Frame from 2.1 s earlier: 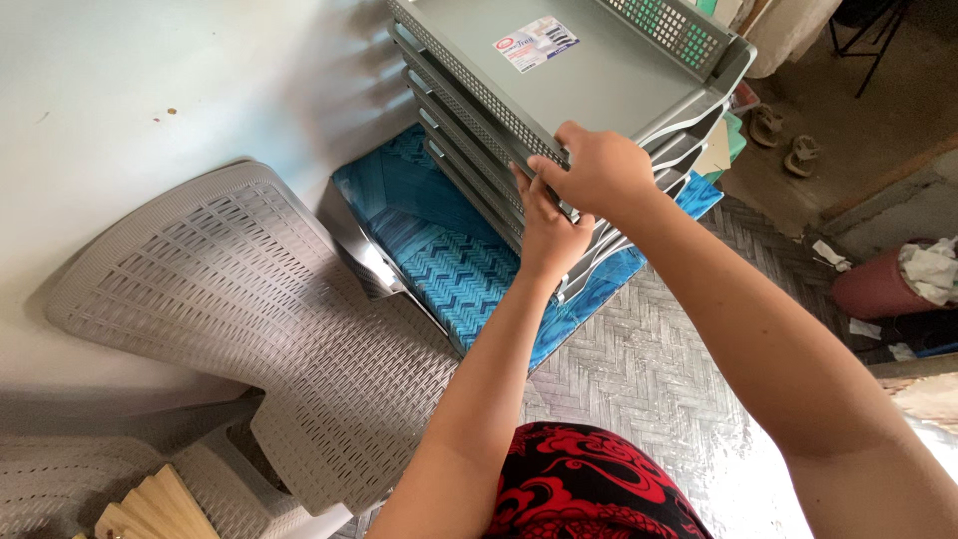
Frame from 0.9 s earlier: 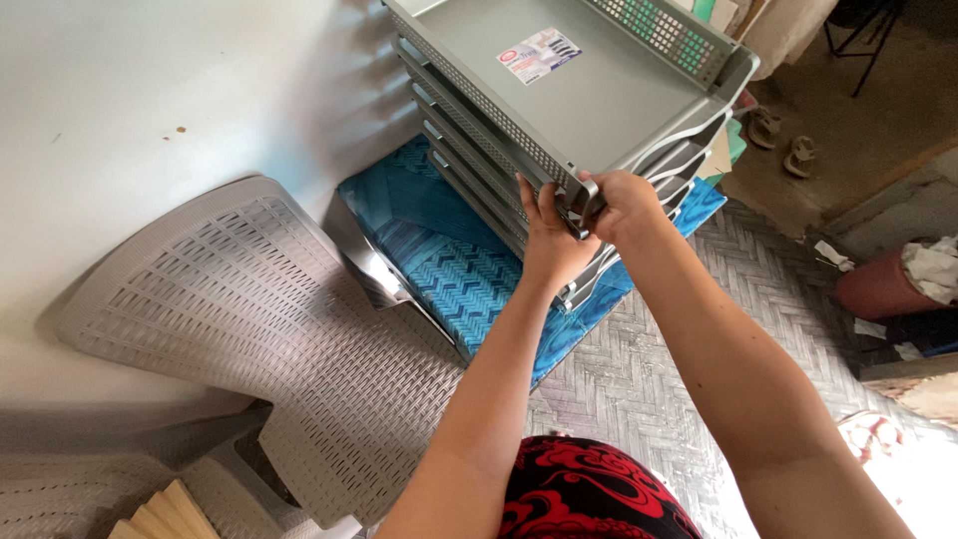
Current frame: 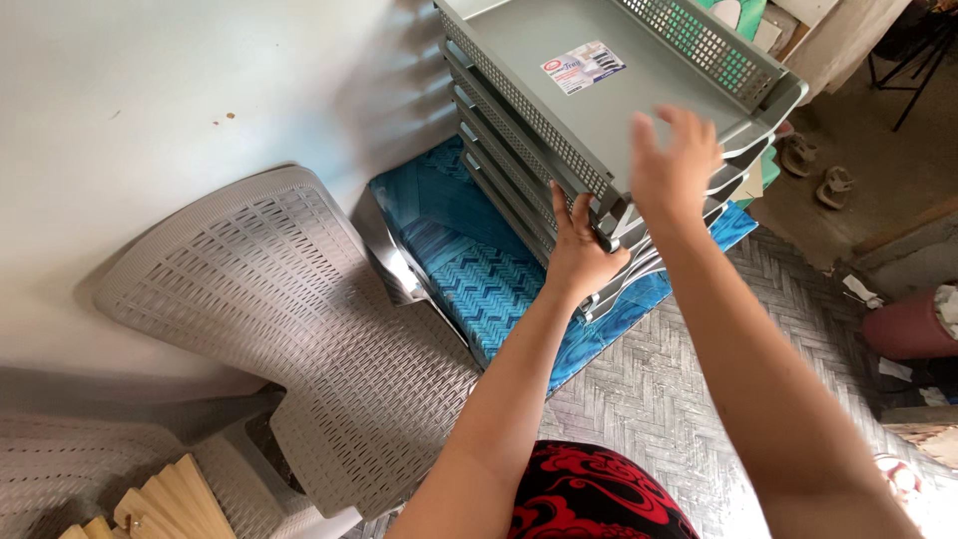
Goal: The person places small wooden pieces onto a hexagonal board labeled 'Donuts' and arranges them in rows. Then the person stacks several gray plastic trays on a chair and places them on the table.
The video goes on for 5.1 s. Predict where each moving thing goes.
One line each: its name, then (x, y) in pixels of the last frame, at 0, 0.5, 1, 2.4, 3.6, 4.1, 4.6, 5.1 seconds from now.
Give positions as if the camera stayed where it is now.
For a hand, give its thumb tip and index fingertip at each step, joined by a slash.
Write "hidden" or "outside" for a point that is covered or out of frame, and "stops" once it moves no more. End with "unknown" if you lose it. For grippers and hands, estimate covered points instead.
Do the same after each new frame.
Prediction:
gray plastic tray with sticker: (617, 78) (633, 65) (690, 42) (565, 97) (301, 327) (352, 371) (363, 391) (368, 393)
left hand: (624, 248)/(593, 184) (625, 252)/(593, 184) (617, 252)/(588, 192) (503, 175)/(495, 164) (260, 460)/(246, 445) (313, 491)/(293, 487) (336, 480)/(317, 481) (348, 479)/(328, 480)
right hand: (636, 121)/(665, 106) (564, 130)/(581, 126) (602, 100)/(627, 103) (765, 124)/(807, 66) (437, 333)/(444, 319) (436, 365)/(447, 348) (418, 366)/(425, 335) (412, 379)/(414, 359)

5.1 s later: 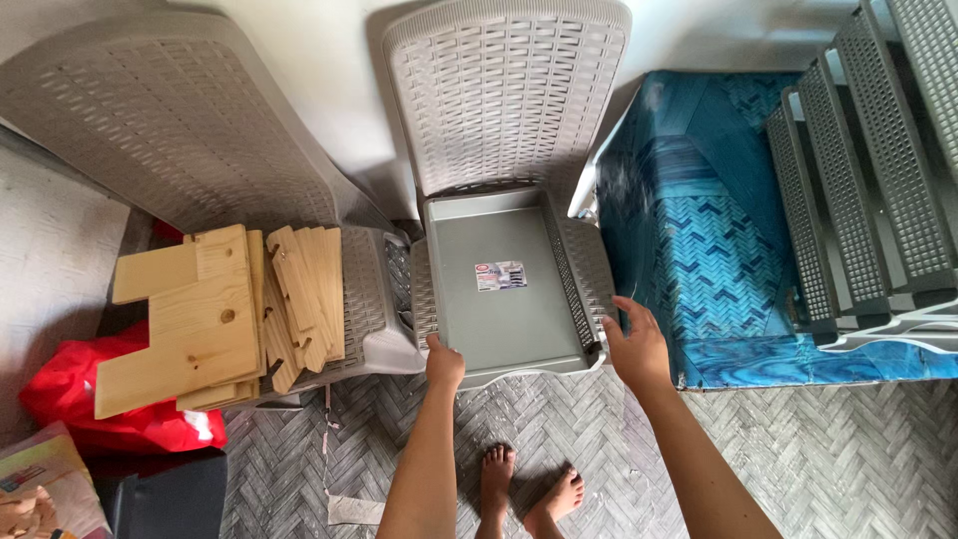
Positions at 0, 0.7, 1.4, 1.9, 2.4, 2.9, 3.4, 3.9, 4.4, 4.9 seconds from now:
gray plastic tray: (931, 75) (931, 75) (931, 75) (931, 75) (931, 75) (931, 75) outside outside outside outside
left hand: (451, 347)/(434, 334) (445, 339)/(433, 321) (485, 300)/(475, 276) (626, 289)/(621, 270) (867, 244)/(857, 240) (894, 196)/(878, 194) outside/(924, 171) outside outside (941, 164)/(907, 174)
right hand: (605, 320)/(616, 300) (604, 318)/(613, 302) (743, 345)/(758, 324) outside outside outside outside outside outside outside

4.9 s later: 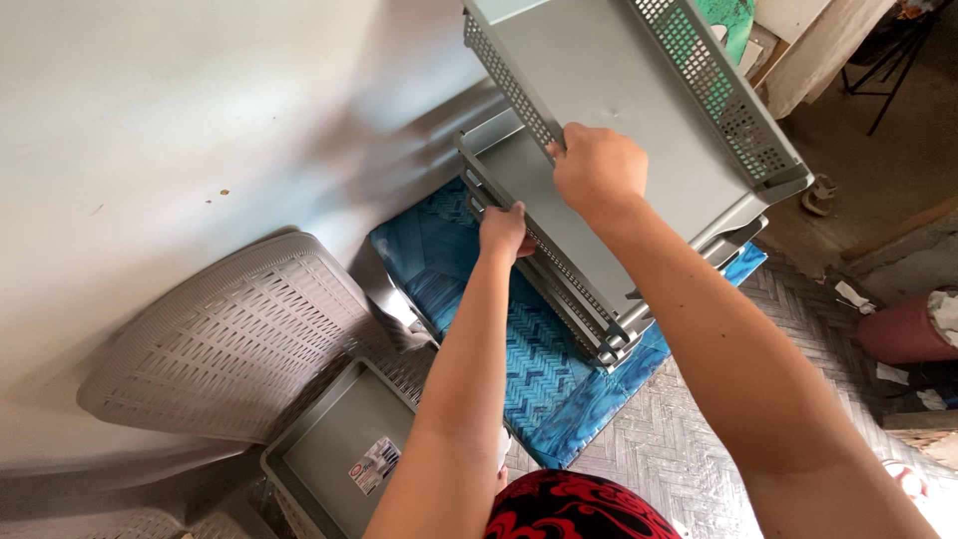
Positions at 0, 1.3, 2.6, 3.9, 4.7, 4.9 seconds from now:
gray plastic tray: (636, 112) (510, 185) (236, 395) (328, 404) (328, 408) (324, 414)
left hand: (520, 205)/(517, 215) (419, 223)/(433, 223) (167, 533)/(188, 522) (292, 506)/(301, 499) (295, 501)/(311, 499) (291, 490)/(302, 482)
right hand: (553, 144)/(572, 157) (662, 166)/(678, 154) (338, 370)/(334, 349) (367, 432)/(357, 434) (372, 435)/(364, 429) (369, 431)/(365, 423)

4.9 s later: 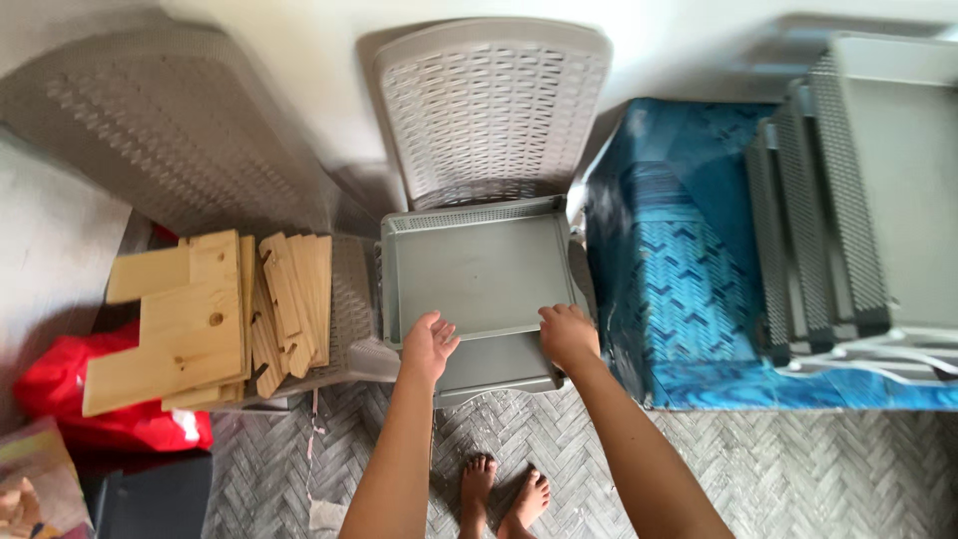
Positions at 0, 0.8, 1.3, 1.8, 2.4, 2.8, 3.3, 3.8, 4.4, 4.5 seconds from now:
gray plastic tray: (898, 180) (898, 180) (898, 180) (898, 180) (898, 180) (920, 262) (931, 283) outside (957, 239) (946, 222)
left hand: (434, 315)/(438, 315) (662, 319)/(641, 284) (850, 332)/(845, 284) (880, 229)/(868, 205) (846, 200)/(835, 214) (854, 186)/(856, 196) (918, 179)/(888, 192) (897, 186)/(875, 191) (950, 111)/(921, 147) outside
right hand: (544, 325)/(541, 315) (804, 396)/(808, 380) outside outside outside outside (957, 162)/(954, 171) outside outside outside

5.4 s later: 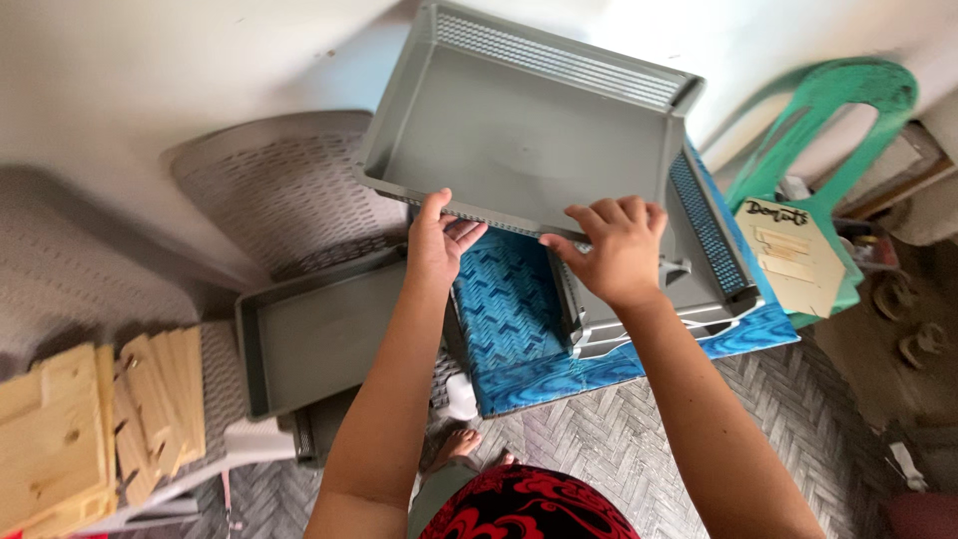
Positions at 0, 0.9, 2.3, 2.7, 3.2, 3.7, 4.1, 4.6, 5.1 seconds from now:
gray plastic tray: (527, 135) (279, 215) (291, 303) (337, 290) (350, 299) (355, 304) (346, 311) stops
left hand: (445, 192)/(456, 198) (202, 309)/(223, 300) (142, 315)/(165, 312) (263, 356)/(261, 348) (286, 377)/(283, 364) (297, 377)/(295, 366) (297, 359)/(279, 347) (358, 314)/(351, 294) (466, 271)/(460, 252)
right hand: (547, 240)/(571, 209) (402, 288)/(399, 270) (400, 312)/(412, 308) (407, 319)/(422, 317) (410, 312)/(426, 302) (411, 319)/(428, 312) (403, 316)/(420, 297) (452, 309)/(466, 293) (544, 282)/(554, 268)

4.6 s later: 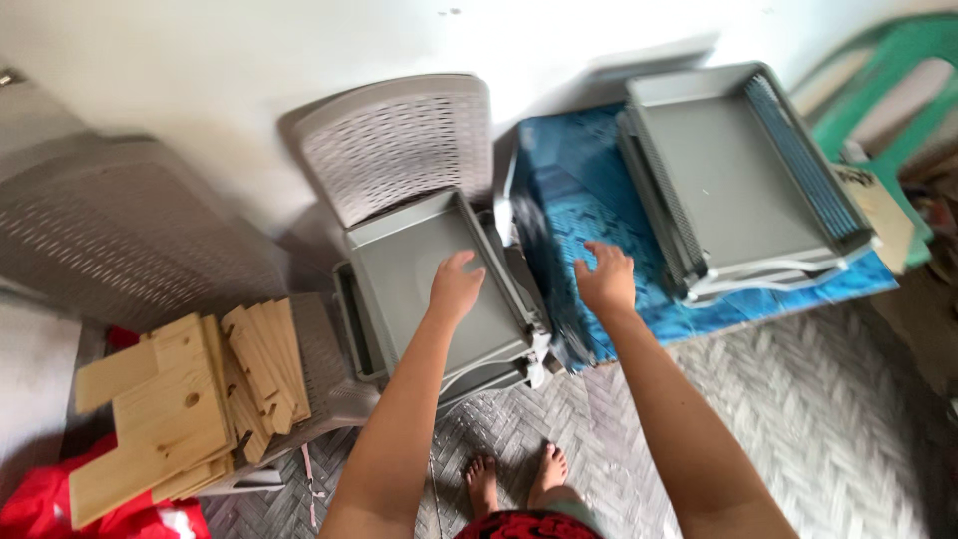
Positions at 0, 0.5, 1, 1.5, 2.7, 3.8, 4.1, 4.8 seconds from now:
gray plastic tray: (741, 172) (741, 172) (741, 172) (741, 172) (741, 182) (721, 144) (679, 124) (501, 146)
left hand: (482, 270)/(470, 253) (596, 221)/(583, 206) (640, 195)/(628, 186) (630, 197)/(620, 193) (663, 174)/(649, 185) (660, 128)/(661, 142) (632, 152)/(633, 157) (499, 221)/(502, 224)
right hand: (576, 260)/(586, 245) (683, 224)/(690, 211) (716, 192)/(720, 179) (704, 162)/(708, 164) (679, 154)/(686, 160) (701, 163)/(693, 162) (685, 168)/(682, 162) (682, 188)/(700, 170)

